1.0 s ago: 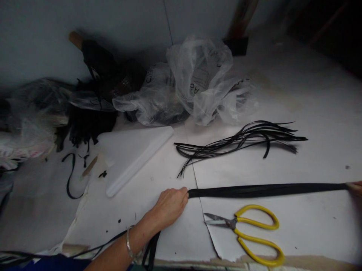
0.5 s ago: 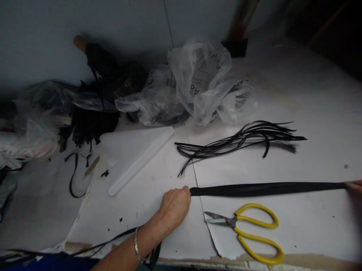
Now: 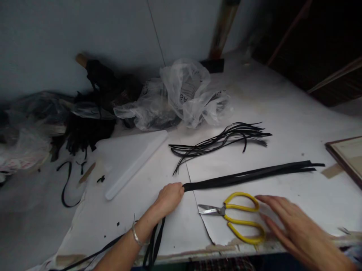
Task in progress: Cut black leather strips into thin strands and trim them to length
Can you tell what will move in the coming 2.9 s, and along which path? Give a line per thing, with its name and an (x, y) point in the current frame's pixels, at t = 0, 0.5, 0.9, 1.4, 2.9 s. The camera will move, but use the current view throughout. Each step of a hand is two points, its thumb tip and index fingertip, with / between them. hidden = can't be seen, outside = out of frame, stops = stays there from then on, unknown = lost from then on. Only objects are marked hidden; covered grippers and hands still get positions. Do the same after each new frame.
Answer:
bunch of long black leather strips: (226, 181) (225, 181) (223, 181) (225, 181) (219, 174)
yellow-handled scissors: (232, 215) (231, 236) (213, 242) (203, 228) (198, 216)
left hand: (182, 188)/(182, 196) (184, 191)/(182, 199) (185, 193)/(183, 202) (188, 193)/(185, 203) (187, 186)/(181, 192)
right hand: (263, 220)/(254, 202) (244, 259)/(225, 221) (205, 245)/(200, 224) (192, 225)/(194, 217) (188, 213)/(190, 212)

